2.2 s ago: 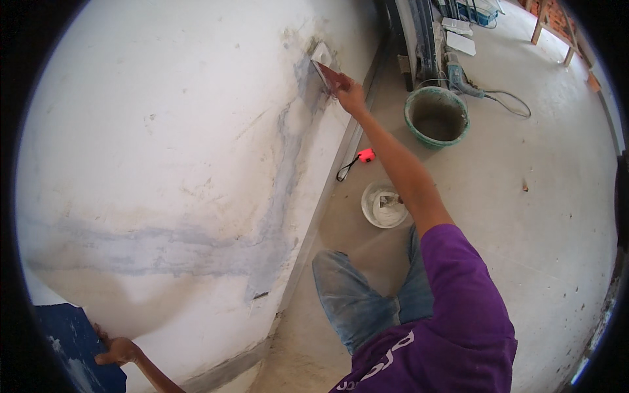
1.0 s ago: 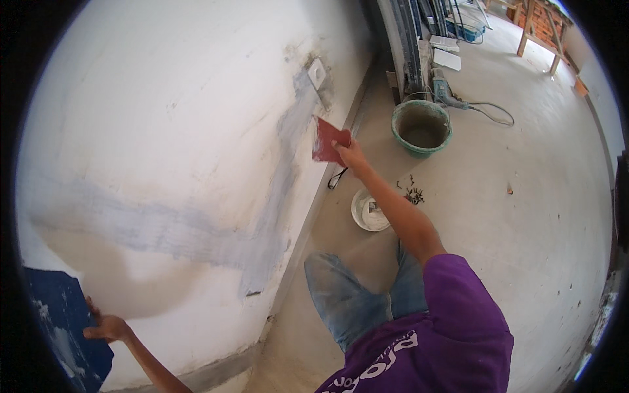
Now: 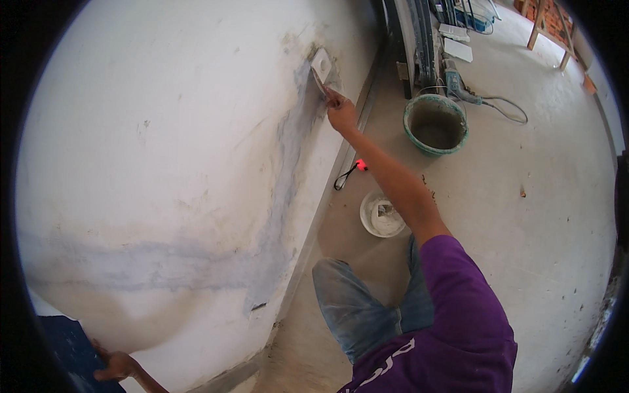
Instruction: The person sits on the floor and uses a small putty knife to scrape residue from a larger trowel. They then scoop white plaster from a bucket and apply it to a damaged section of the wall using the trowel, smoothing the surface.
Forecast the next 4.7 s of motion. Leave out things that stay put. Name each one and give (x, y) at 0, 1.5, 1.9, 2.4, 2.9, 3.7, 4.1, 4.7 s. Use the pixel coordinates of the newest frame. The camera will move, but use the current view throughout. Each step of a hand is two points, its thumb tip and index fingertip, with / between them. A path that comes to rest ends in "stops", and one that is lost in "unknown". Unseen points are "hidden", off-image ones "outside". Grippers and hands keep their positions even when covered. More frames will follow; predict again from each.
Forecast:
red plastic scraper: (320, 84) (329, 83) (317, 113) (276, 228) (330, 203) (302, 241) (331, 107) (276, 252)
left hand: (91, 363)/(84, 343) (91, 361)/(86, 340) (90, 350)/(88, 324) (90, 350)/(84, 314) (93, 353)/(86, 316) (94, 355)/(84, 323) (94, 357)/(87, 323) (92, 352)/(83, 318)
right hand: (332, 98)/(330, 88) (336, 96)/(336, 88) (326, 127)/(322, 115) (292, 240)/(280, 226) (336, 201)/(337, 193) (306, 250)/(295, 234) (338, 113)/(334, 102) (295, 262)/(281, 252)

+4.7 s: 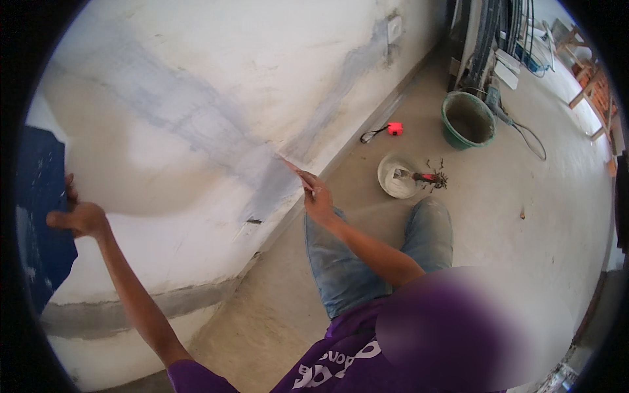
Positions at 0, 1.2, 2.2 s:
red plastic scraper: (294, 168) (277, 150) (349, 233)
large blue plaster trowel: (43, 212) (42, 206) (43, 235)
left hand: (54, 214)/(61, 176) (55, 197)/(72, 164) (68, 192)/(69, 160)
right hand: (307, 185)/(299, 169) (286, 179)/(279, 154) (364, 227)/(353, 223)

